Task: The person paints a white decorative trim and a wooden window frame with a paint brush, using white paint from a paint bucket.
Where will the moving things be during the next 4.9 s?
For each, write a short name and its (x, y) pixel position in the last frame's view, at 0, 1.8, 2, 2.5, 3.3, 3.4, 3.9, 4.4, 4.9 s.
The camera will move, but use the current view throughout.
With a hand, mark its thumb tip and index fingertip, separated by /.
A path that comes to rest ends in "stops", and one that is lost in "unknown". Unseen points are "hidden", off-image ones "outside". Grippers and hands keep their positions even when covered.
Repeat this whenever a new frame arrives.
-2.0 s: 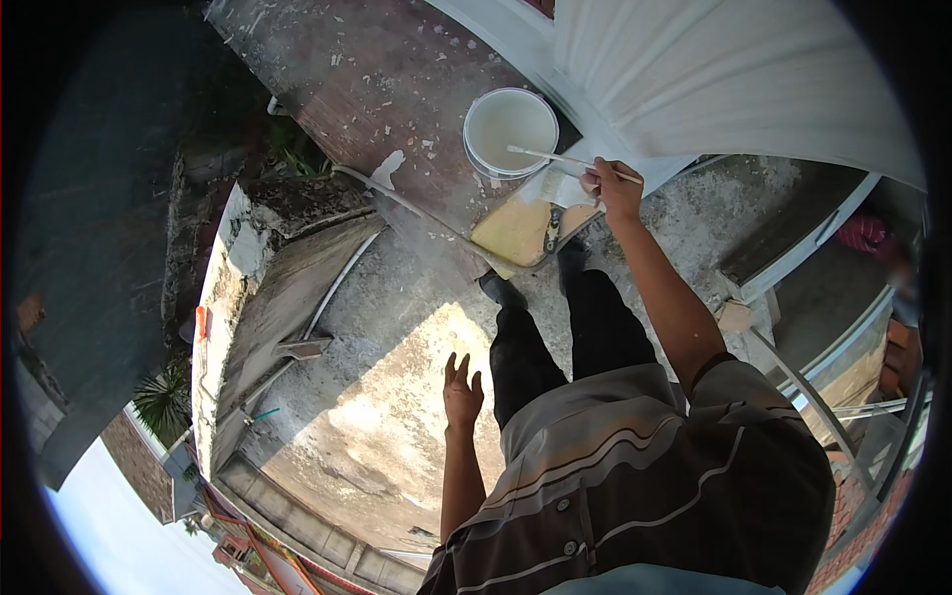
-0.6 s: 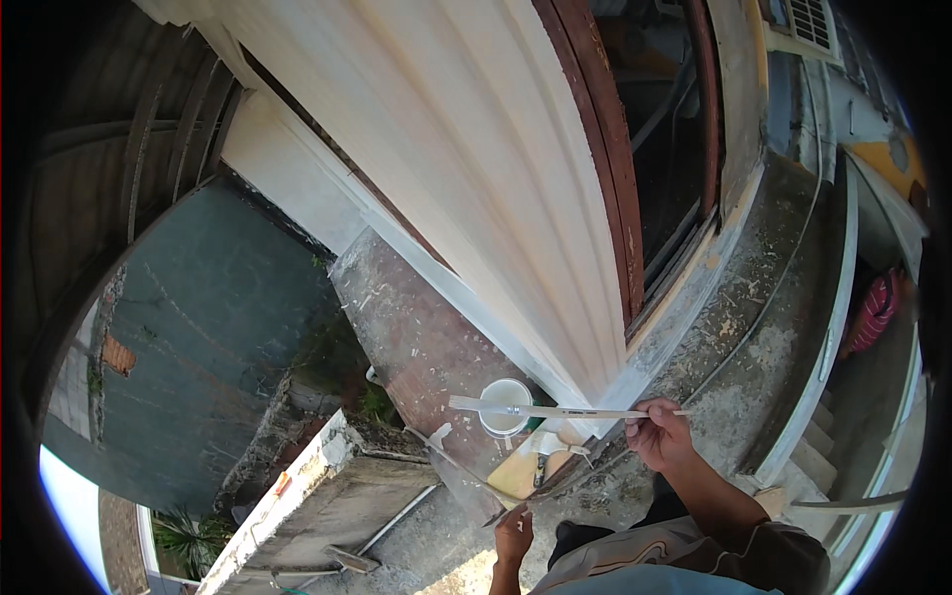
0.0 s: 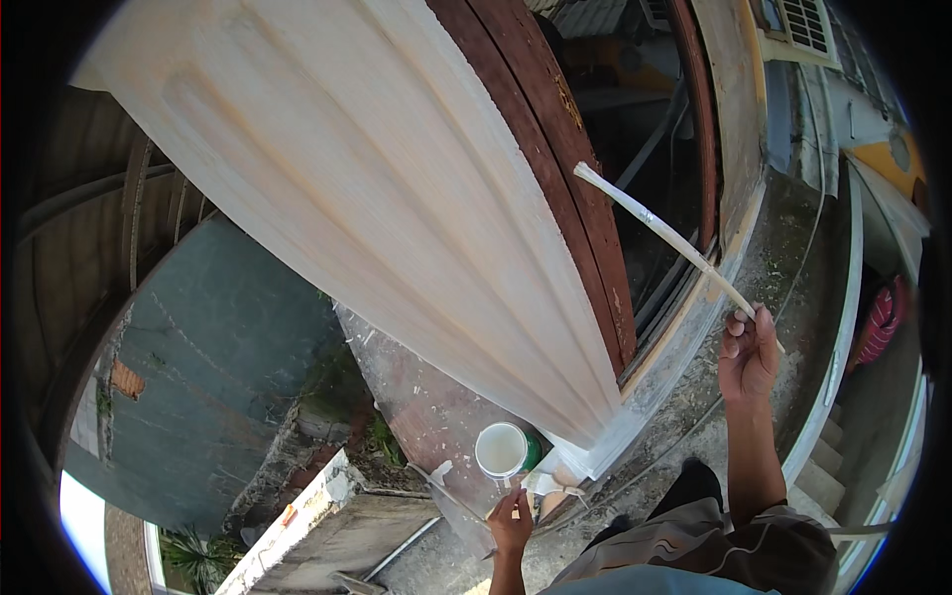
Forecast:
thin long-handled paint brush: (689, 251) outside outside outside outside outside outside outside outside
left hand: (524, 495)/(521, 488) (612, 467)/(596, 473) (615, 463)/(600, 469) (622, 465)/(606, 471) (628, 479)/(612, 485) (627, 477)/(612, 483) (629, 473)/(613, 479) stops
right hand: (768, 312)/(751, 306) outside outside outside unknown

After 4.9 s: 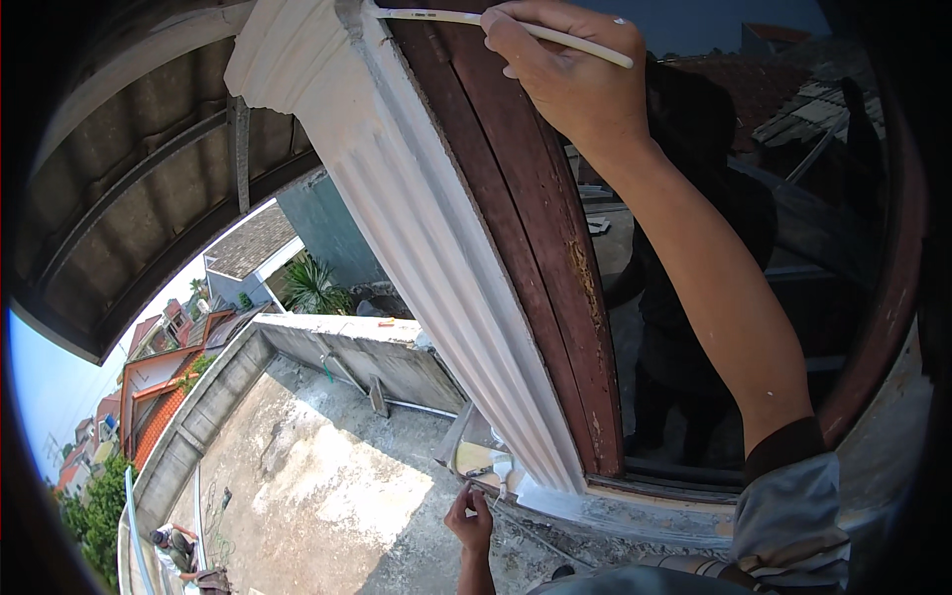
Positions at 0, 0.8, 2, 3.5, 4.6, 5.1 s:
thin long-handled paint brush: (509, 24) (540, 116) (536, 61) (533, 131) (562, 227) (573, 270)
left hand: (475, 492)/(468, 482) (486, 479)/(481, 469) (485, 483)/(479, 472) (486, 485)/(481, 475) (504, 413)/(488, 387) (504, 360)/(483, 326)
right hand: (495, 21)/(495, 21) (535, 115)/(534, 109) (521, 62)/(523, 57) (525, 140)/(525, 127) (569, 244)/(566, 229) (585, 294)/(585, 283)

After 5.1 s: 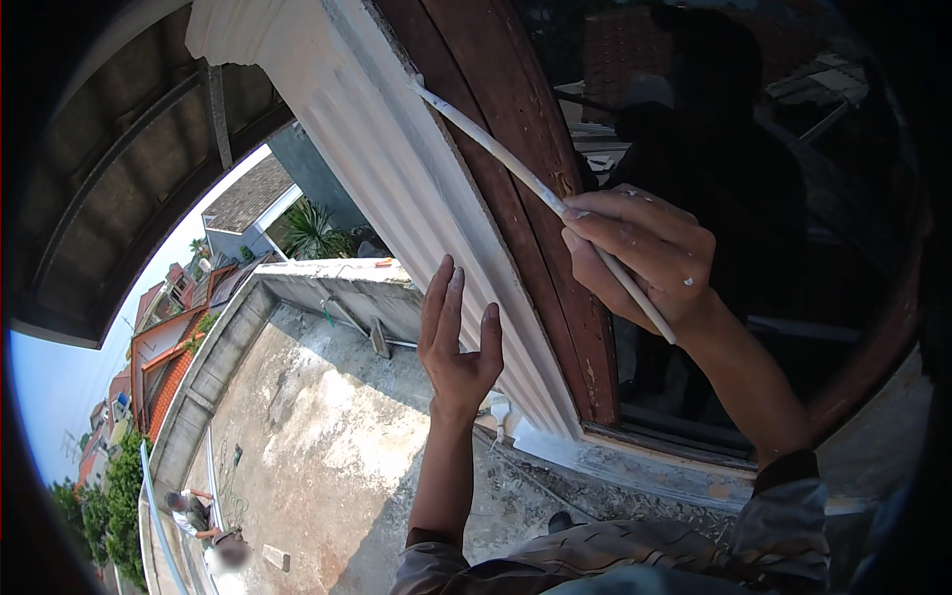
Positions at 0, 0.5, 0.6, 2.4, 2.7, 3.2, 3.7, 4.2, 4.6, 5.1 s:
thin long-handled paint brush: (556, 204) (571, 208) (561, 173) (498, 58) (502, 94) (503, 60) (472, 15) (508, 107) (532, 163) (564, 251)
left hand: (487, 303)/(462, 267) (489, 300)/(469, 265) (491, 304)/(470, 268) (485, 339)/(465, 309) (475, 344)/(456, 316) (484, 344)/(463, 316) (489, 341)/(469, 314) (491, 348)/(474, 324) (491, 355)/(477, 330) (496, 368)/(482, 342)
right hand: (573, 233)/(571, 219) (587, 253)/(594, 233) (569, 225)/(578, 199) (501, 87)/(498, 63) (506, 117)/(504, 99) (502, 82)/(502, 57) (472, 44)/(471, 23) (522, 131)/(514, 114) (553, 194)/(548, 179) (590, 294)/(594, 281)

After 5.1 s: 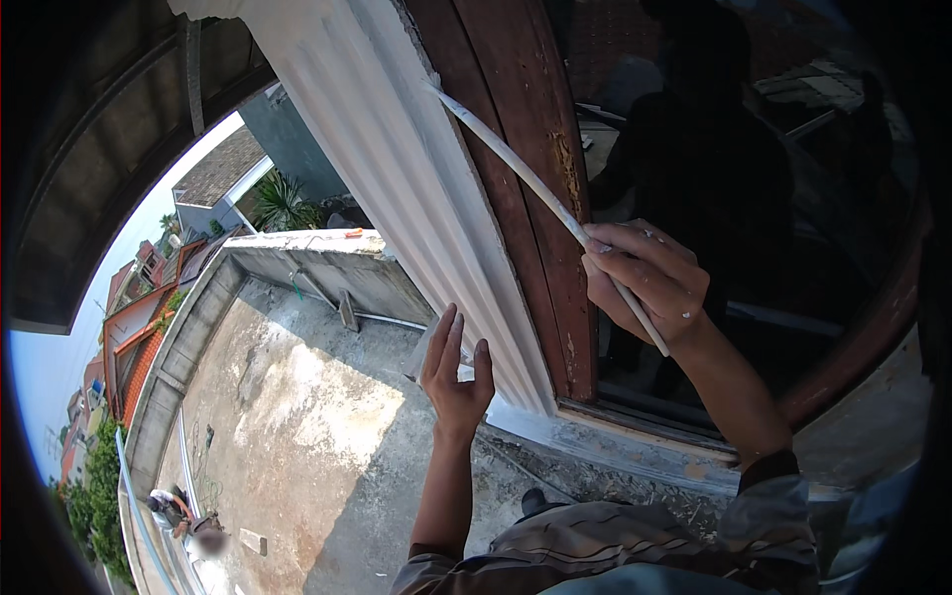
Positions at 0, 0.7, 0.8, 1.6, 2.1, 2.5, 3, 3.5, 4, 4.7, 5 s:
thin long-handled paint brush: (562, 214) (585, 342) (570, 380) (458, 356) (491, 341) (498, 337) (486, 353) (479, 353) (488, 352) (441, 358) (404, 371)
left hand: (476, 340)/(462, 313) (484, 385)/(472, 362) (472, 396)/(462, 376) (480, 506)/(478, 505) (468, 554)/(468, 553) (461, 546)/(461, 547) (460, 534)/(460, 535) (457, 532)/(457, 534) (454, 530)/(455, 531) (449, 494)/(450, 491) (450, 458)/(451, 453)
right hand: (587, 262)/(595, 247) (625, 392)/(632, 387) (616, 421)/(615, 415) (459, 359)/(460, 359) (486, 341)/(489, 341) (494, 335)/(497, 337) (487, 348)/(492, 349) (480, 353)/(484, 352) (491, 350)/(492, 353) (446, 366)/(448, 364) (426, 393)/(425, 379)

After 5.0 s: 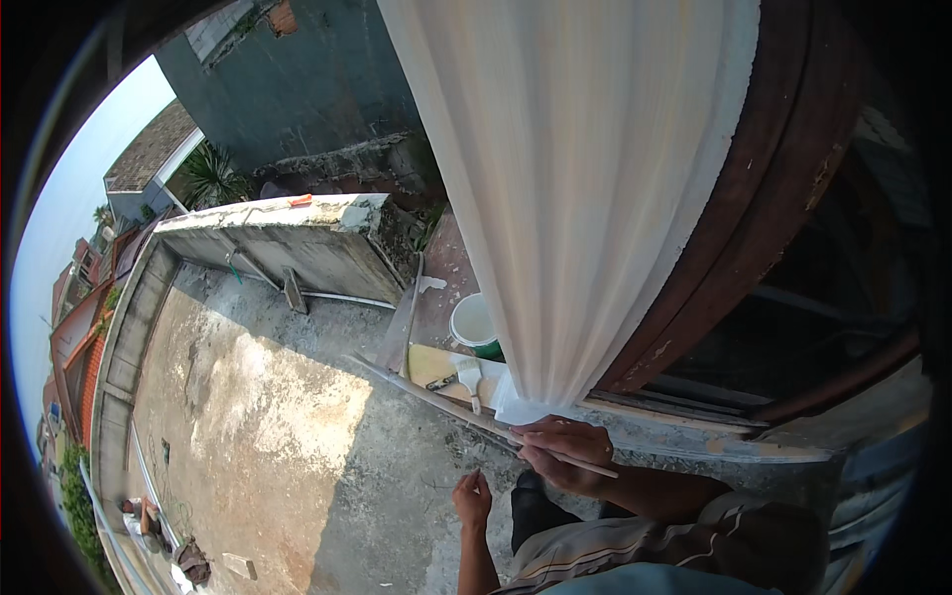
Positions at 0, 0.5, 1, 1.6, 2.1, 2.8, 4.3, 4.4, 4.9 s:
thin long-handled paint brush: (483, 424) (898, 297) hidden hidden hidden hidden hidden hidden hidden
left hand: (481, 476)/(479, 470) (534, 423)/(531, 409) (581, 404)/(583, 384) (562, 415)/(558, 398) (554, 420)/(549, 403) (538, 419)/(531, 404) (533, 411)/(526, 396) (534, 410)/(528, 395) (527, 415)/(520, 401)
right hand: (525, 451)/(525, 435) (882, 412)/(893, 395) unknown

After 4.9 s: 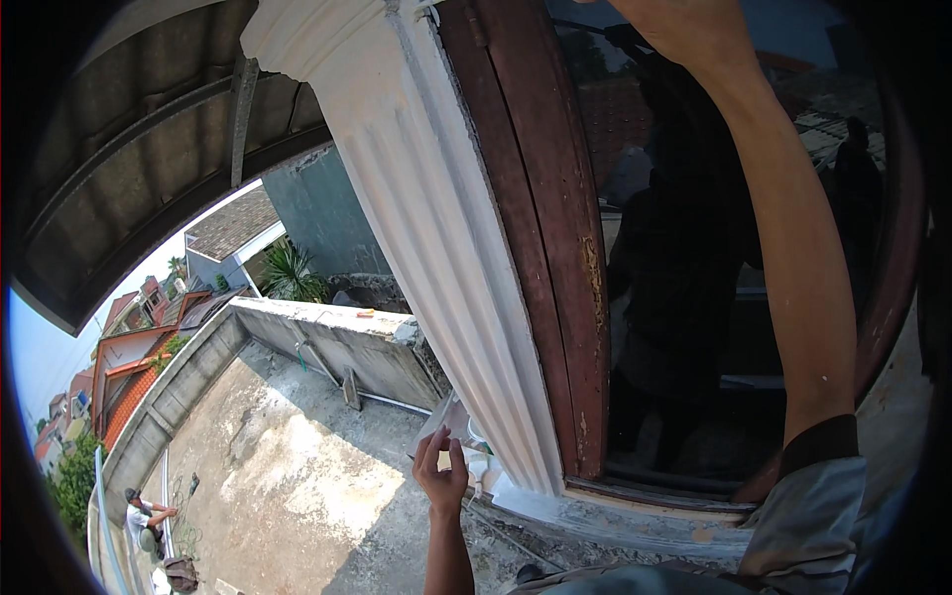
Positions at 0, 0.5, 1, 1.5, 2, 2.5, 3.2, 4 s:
thin long-handled paint brush: (430, 3) outside (583, 12) (588, 65) (584, 161) (580, 235) (638, 252) (609, 252)
left hand: (451, 440)/(445, 427) (450, 439)/(444, 427) (447, 442)/(442, 429) (447, 442)/(441, 428) (440, 448)/(434, 434) (437, 457)/(431, 443) (443, 455)/(437, 440) (457, 441)/(451, 423)
right hand: outside outside (557, 7)/(555, 6) (570, 64)/(569, 55) (584, 170)/(580, 154) (593, 258)/(593, 245) (652, 282)/(655, 269) (610, 275)/(612, 269)

